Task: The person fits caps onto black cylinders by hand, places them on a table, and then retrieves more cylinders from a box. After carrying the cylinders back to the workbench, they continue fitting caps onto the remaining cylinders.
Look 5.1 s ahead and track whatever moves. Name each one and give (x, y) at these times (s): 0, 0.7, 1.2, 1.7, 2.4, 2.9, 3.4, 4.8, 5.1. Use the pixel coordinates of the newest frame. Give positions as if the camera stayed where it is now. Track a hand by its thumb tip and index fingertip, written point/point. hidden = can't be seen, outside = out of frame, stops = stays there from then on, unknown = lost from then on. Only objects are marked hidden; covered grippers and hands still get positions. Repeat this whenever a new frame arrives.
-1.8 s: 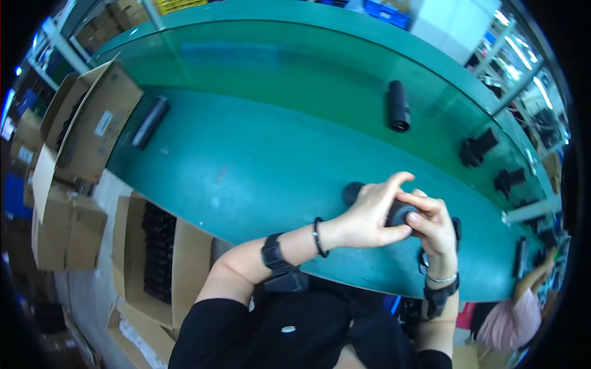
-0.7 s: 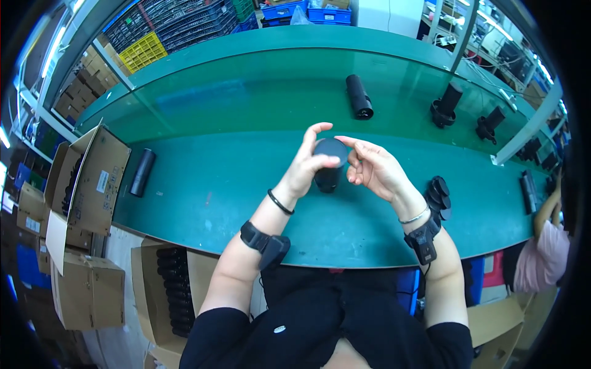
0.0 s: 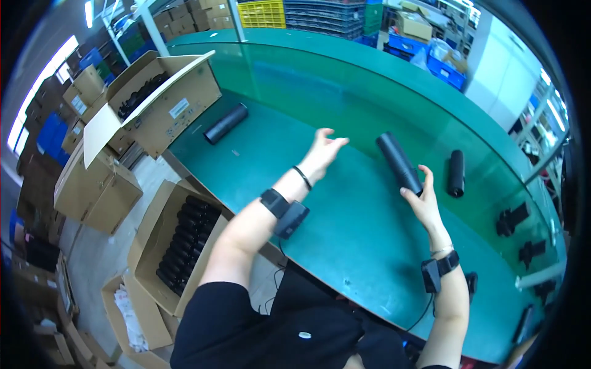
black cylinder: (399, 163) (414, 144) (418, 155) stops
black cylinder: (226, 123) (227, 117) (364, 162) (389, 195) (396, 205) (426, 219) (441, 238) (414, 227) (414, 226)
round black cap: hidden hidden hidden hidden hidden (452, 319) (465, 299) (433, 248) (437, 247)
left hand: (335, 135)/(329, 133) (231, 129)/(220, 111) (371, 198)/(373, 160) (383, 224)/(383, 209) (388, 223)/(401, 183) (401, 220)/(406, 186) (411, 248)/(424, 217) (405, 251)/(419, 222) (404, 247)/(417, 215)
right hand: (402, 191)/(418, 164) (414, 169)/(424, 155) (373, 196)/(377, 172) (392, 226)/(395, 214) (425, 233)/(427, 211) (447, 325)/(461, 316) (454, 308)/(476, 292) (451, 248)/(442, 231) (447, 256)/(444, 229)

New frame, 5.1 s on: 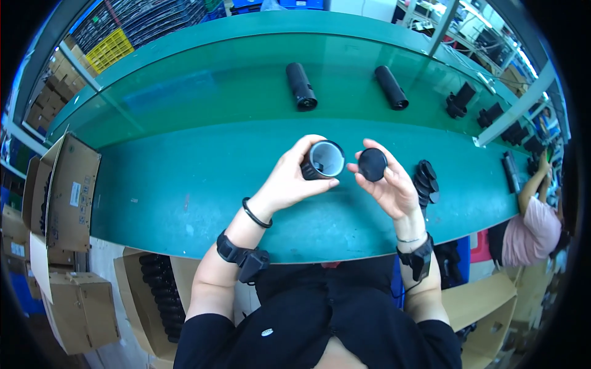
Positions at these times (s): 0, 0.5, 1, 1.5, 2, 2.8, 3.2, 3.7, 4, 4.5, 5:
black cylinder: (320, 162) (323, 177) (319, 176) (315, 175) (315, 171) (266, 165) (260, 90) (252, 85) (267, 86) stops
round black cap: (372, 164) (350, 176) (344, 173) (335, 174) (317, 171) (243, 146) (244, 76) (244, 71) (251, 66) hidden hidden
left hand: (335, 184)/(328, 145) (354, 204)/(344, 157) (352, 196)/(339, 158) (344, 191)/(335, 160) (326, 179)/(321, 136) (246, 144)/(258, 120) (184, 190)/(178, 178) (165, 220)/(161, 217) (175, 217)/(171, 216) (184, 214)/(176, 213) (189, 211)/(173, 204)
right hand: (389, 167)/(369, 141) (354, 201)/(349, 159) (352, 196)/(343, 157) (342, 193)/(334, 160) (323, 162)/(311, 151) (286, 172)/(279, 138) (258, 111)/(266, 85) (236, 113)/(240, 95) (237, 157)/(236, 155) (252, 154)/(253, 154) (257, 157)/(257, 158)

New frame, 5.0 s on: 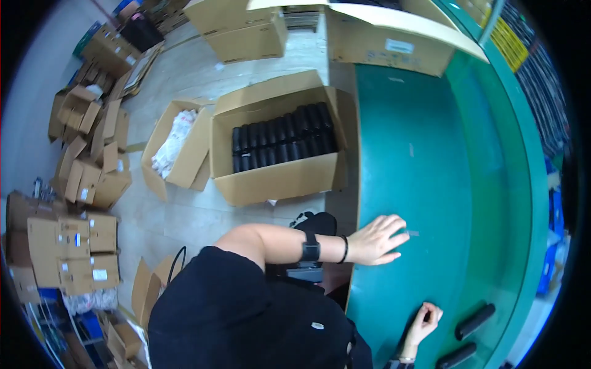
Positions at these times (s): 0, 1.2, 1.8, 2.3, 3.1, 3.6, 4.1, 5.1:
newspaper sheet with colour picture: hidden (167, 308) (167, 308) (183, 309) (140, 297) (170, 166) (192, 113) (185, 142)
left hand: (397, 254)/(407, 236) (178, 275)/(180, 275) (179, 287)/(184, 289) (175, 265)/(180, 272) (173, 259)/(178, 266) (178, 256)/(180, 262) (181, 247)/(184, 253) (174, 239)/(178, 241)
right hand: (426, 308)/(425, 307) (184, 141)/(185, 142) (136, 257)/(137, 257) (181, 273)/(181, 271) (134, 270)/(137, 268) (153, 119)/(157, 118) (178, 75)/(181, 74) (170, 171)/(170, 172)

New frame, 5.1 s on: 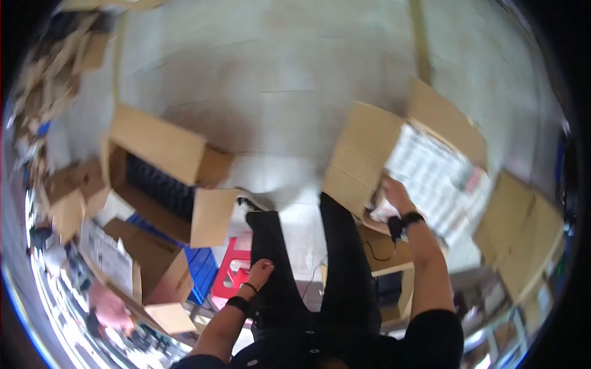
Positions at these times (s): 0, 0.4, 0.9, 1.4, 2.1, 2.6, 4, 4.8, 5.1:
bunch of black cylinders: hidden (192, 182) (192, 182) (192, 182) (196, 169) (193, 165) (185, 175) (187, 175) (184, 168)
left hand: (274, 267)/(273, 265) (283, 247)/(283, 243) (211, 240)/(215, 239) (199, 204)/(204, 200) (223, 180)/(238, 187) (224, 177)/(238, 186) (186, 189)/(199, 184) (196, 190)/(204, 179) (206, 189)/(210, 178)
right hand: (380, 190)/(380, 183) (396, 177)/(395, 173) (259, 194)/(261, 189) (159, 167)/(159, 164) (171, 155)/(167, 154) (174, 164)/(169, 166) (176, 166)/(181, 161) (173, 168)/(181, 169) (169, 171)/(176, 170)

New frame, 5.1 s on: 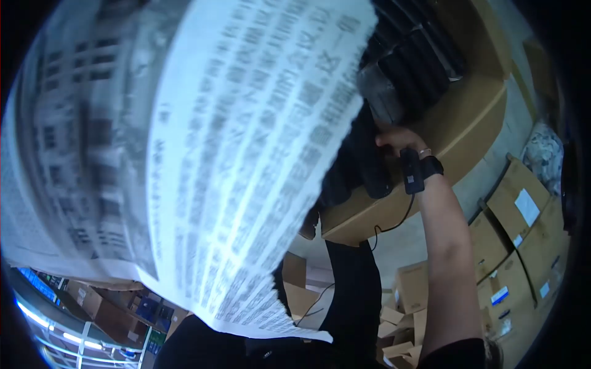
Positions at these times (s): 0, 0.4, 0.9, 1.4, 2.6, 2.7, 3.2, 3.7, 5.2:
bunch of black cylinders: (358, 161) (349, 187) (314, 307) outside (118, 331) (111, 327) (79, 308) (57, 274) (33, 213)
left hand: (301, 151)/(314, 146) (302, 189)/(314, 183) (263, 281)/(291, 272) (186, 352)/(230, 345) (117, 311)/(122, 307) (114, 311)/(118, 306) (86, 302)/(84, 300) (62, 267)/(62, 262) (42, 220)/(44, 211)
right hand: (376, 147)/(363, 118) (385, 187)/(370, 159) (361, 302)/(353, 280) outside (100, 341)/(106, 333) (94, 336)/(101, 329) (62, 303)/(70, 294) (44, 270)/(50, 269) (21, 208)/(27, 205)

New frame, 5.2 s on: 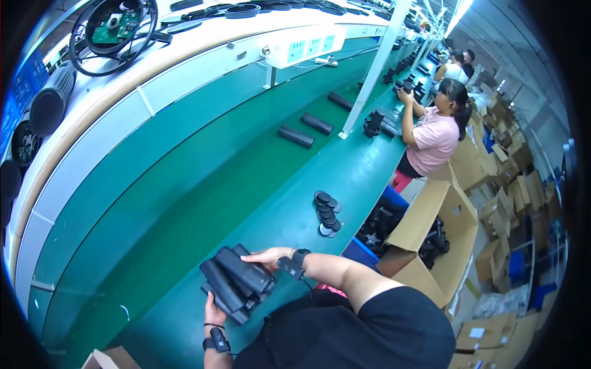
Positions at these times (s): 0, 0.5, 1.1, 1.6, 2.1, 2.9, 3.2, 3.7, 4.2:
black cylinder: hidden (256, 260) (277, 252) (278, 239) (278, 248) (283, 243) (284, 242) (275, 237) (286, 155)
left hand: (208, 291)/(220, 286) (210, 294)/(213, 288) (218, 296)/(200, 297) (203, 295)/(181, 293) (283, 251)/(270, 235) (279, 239)/(266, 227) (263, 232)/(271, 229) (238, 228)/(252, 223) (296, 220)/(300, 232)
right hand: (242, 260)/(239, 265) (250, 261)/(258, 248) (270, 252)/(271, 237) (281, 250)/(274, 229) (288, 252)/(277, 234) (282, 234)/(272, 230) (295, 245)/(281, 225) (298, 245)/(280, 228) (293, 169)/(295, 152)

